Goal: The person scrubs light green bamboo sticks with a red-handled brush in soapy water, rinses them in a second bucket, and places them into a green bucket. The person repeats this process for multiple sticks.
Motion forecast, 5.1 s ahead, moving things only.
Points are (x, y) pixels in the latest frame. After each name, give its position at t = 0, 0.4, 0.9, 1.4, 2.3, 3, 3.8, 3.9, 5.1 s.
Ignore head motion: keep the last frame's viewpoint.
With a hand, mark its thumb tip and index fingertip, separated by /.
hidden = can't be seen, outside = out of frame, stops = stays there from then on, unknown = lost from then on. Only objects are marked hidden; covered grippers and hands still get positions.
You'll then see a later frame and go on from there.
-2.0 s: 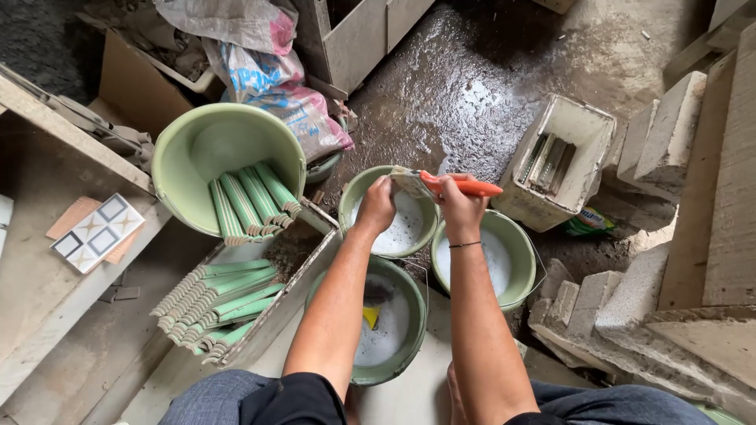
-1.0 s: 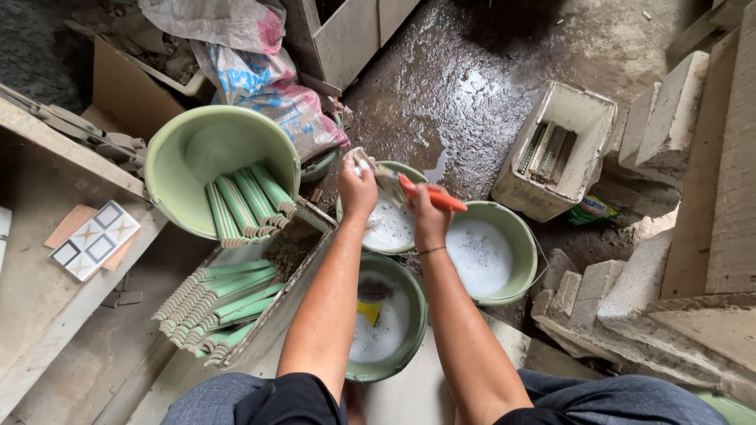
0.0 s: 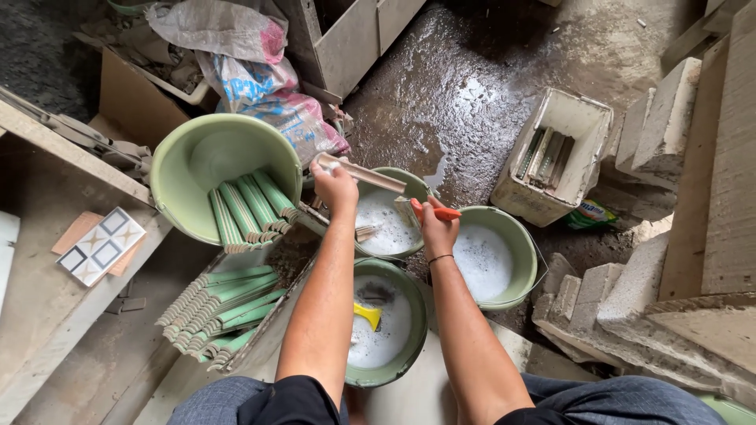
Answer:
red-handled brush: (428, 211) (435, 205) (430, 198) (437, 181) (438, 190) (443, 188) (427, 205) (425, 207) (413, 186)
light green bamboo-like stick: (364, 174) (391, 184) (401, 186) (393, 184) (384, 188) (381, 184) (386, 188) (382, 187) (378, 193)
left hand: (336, 169)/(320, 158) (358, 181)/(347, 168) (415, 195)/(414, 184) (395, 204)/(396, 206) (382, 191)/(384, 199) (383, 193)/(381, 189) (376, 179)/(379, 185) (375, 177)/(376, 180) (363, 162)/(365, 162)
right hand: (425, 203)/(430, 198) (434, 186)/(438, 186) (416, 191)/(420, 187) (439, 167)/(439, 173) (439, 180)/(440, 187) (443, 179)/(443, 183) (424, 195)/(425, 200) (424, 200)/(425, 204) (411, 177)/(412, 182)

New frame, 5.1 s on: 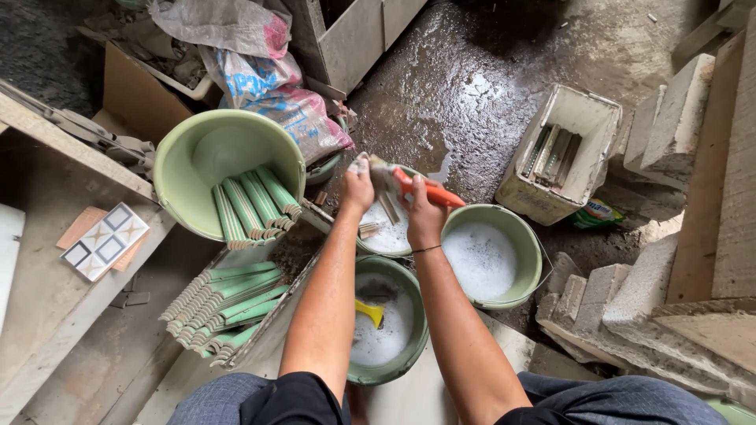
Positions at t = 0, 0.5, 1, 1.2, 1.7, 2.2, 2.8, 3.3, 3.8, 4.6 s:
red-handled brush: (416, 184) (413, 193) (411, 200) (408, 191) (413, 181) (411, 180) (409, 192) (413, 184) (410, 184) (418, 212)
left hand: (365, 160)/(367, 160) (363, 159)/(373, 173) (355, 160)/(368, 166) (359, 156)/(370, 164) (375, 172)/(379, 173) (376, 173)/(380, 178) (359, 157)/(374, 162) (365, 158)/(371, 161) (369, 163)/(379, 171) (350, 159)/(358, 162)
right hand: (414, 175)/(415, 180) (411, 184)/(412, 189) (410, 189)/(410, 193) (412, 182)/(413, 186) (412, 171)/(414, 177) (414, 171)/(412, 174) (408, 182)/(407, 187) (412, 173)/(413, 178) (408, 171)/(408, 177) (416, 204)/(419, 207)

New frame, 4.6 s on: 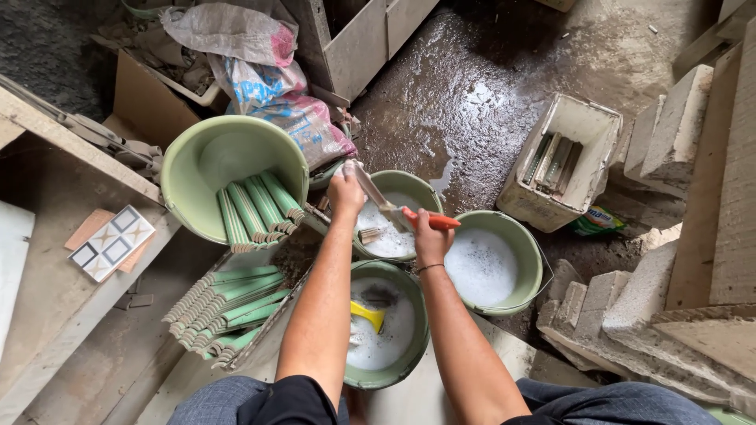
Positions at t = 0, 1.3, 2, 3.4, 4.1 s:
red-handled brush: (421, 218) (411, 219) (441, 205) (419, 192) (432, 216)
left hand: (354, 165)/(361, 169) (330, 155)/(342, 153) (355, 149)/(364, 141) (351, 146)/(369, 139) (333, 140)/(350, 133)
right hand: (418, 210)/(421, 214) (404, 211)/(413, 210) (441, 197)/(447, 199) (415, 183)/(419, 189) (430, 212)/(433, 214)

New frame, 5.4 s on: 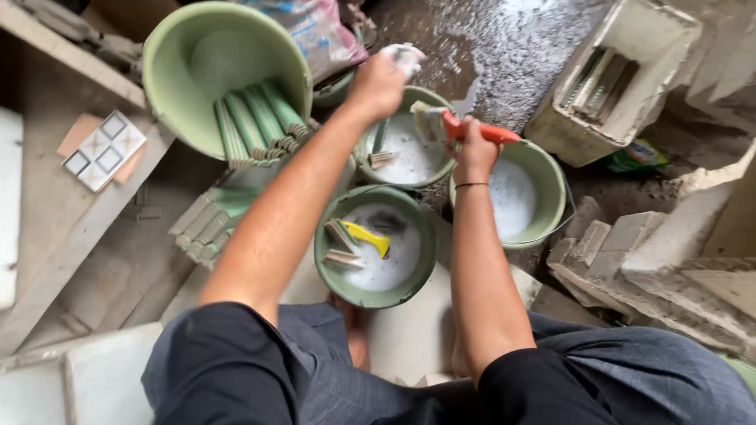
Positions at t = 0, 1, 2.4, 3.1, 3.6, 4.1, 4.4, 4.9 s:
red-handled brush: (463, 128) (450, 140) (428, 149) (424, 146) (418, 146) (447, 145) (441, 149) (445, 112)
light green bamboo-like stick: (399, 59) (360, 268) stops
light green bamboo-like stick: (379, 142) (379, 142) (394, 148) (394, 136) (399, 145) (403, 140) (401, 120) (408, 126)
left hand: (412, 53)/(422, 60) (381, 197)/(379, 201) (379, 148)/(381, 153) (380, 140)/(381, 145) (382, 153)/(384, 160) (380, 146)/(381, 156) (403, 117)/(396, 116) (401, 104)/(401, 100)
right hand: (468, 118)/(467, 122) (449, 132)/(458, 138) (418, 151)/(417, 146) (419, 146)/(417, 139) (410, 148)/(411, 143) (441, 144)/(441, 140) (433, 146)/(435, 149) (438, 105)/(446, 106)

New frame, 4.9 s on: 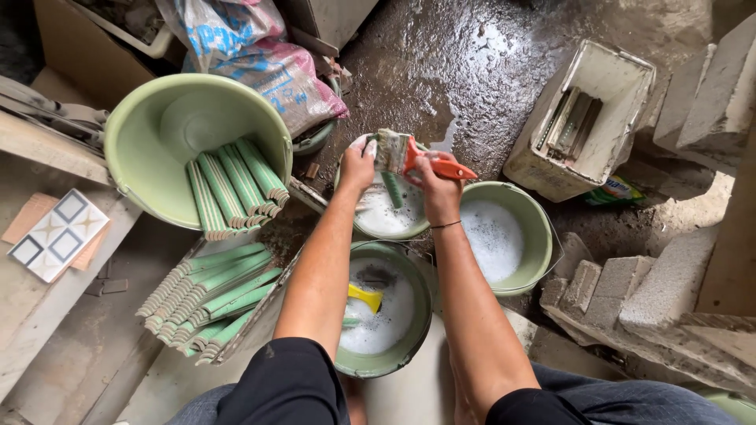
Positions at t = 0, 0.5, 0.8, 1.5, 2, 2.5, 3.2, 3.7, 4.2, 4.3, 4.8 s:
red-handled brush: (423, 158) (434, 160) (427, 161) (448, 167) (448, 168) (459, 164) (437, 183) (433, 177) (418, 184) (420, 171) (422, 169)
light green bamboo-like stick: (389, 179) (387, 182) (385, 166) (382, 168) (388, 166) (388, 166) (386, 185) (382, 177) (373, 168) (381, 174) (379, 164)
left hand: (378, 150)/(377, 145) (391, 163)/(393, 157) (394, 171)/(392, 172) (385, 175)/(398, 165) (388, 174)/(398, 164) (397, 183)/(404, 165) (380, 173)/(393, 152) (371, 161)/(383, 143) (359, 140)/(372, 132) (373, 149)/(378, 144) (358, 135)/(370, 127)
right hand: (415, 153)/(423, 152) (425, 160)/(433, 154) (419, 162)/(424, 159) (440, 167)/(446, 161) (437, 168)/(446, 162) (451, 165)/(459, 157) (426, 181)/(434, 177) (425, 174)/(430, 171) (410, 182)/(416, 177) (408, 167)/(417, 164) (408, 163)/(418, 161)

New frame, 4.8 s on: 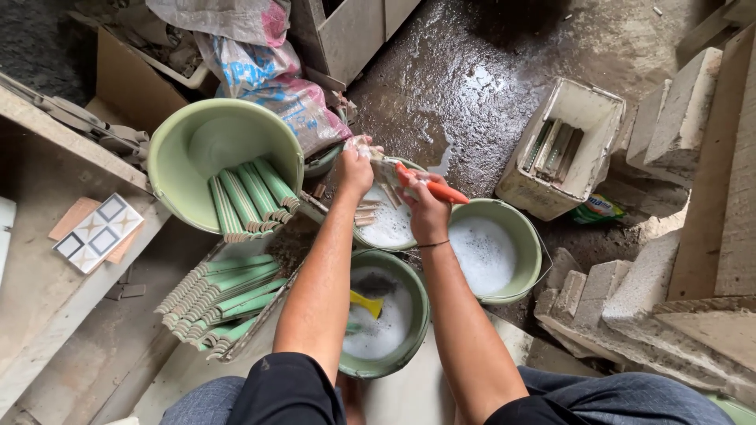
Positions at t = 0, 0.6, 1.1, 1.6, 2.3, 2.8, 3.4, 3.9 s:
red-handled brush: (419, 182) (417, 190) (421, 194) (424, 201) (421, 197) (417, 201) (416, 175) (419, 174)
left hand: (363, 153)/(374, 146) (354, 144)/(365, 134) (350, 141)/(361, 132) (347, 138)/(359, 131) (356, 147)/(368, 140) (358, 144)/(369, 137) (369, 150)/(371, 145) (367, 151)/(373, 149)
right hand: (407, 176)/(416, 175) (411, 186)/(417, 185) (414, 190)/(423, 190) (419, 198)/(425, 197) (414, 196)/(421, 193) (412, 197)/(417, 195) (414, 173)/(421, 175) (416, 170)/(424, 171)

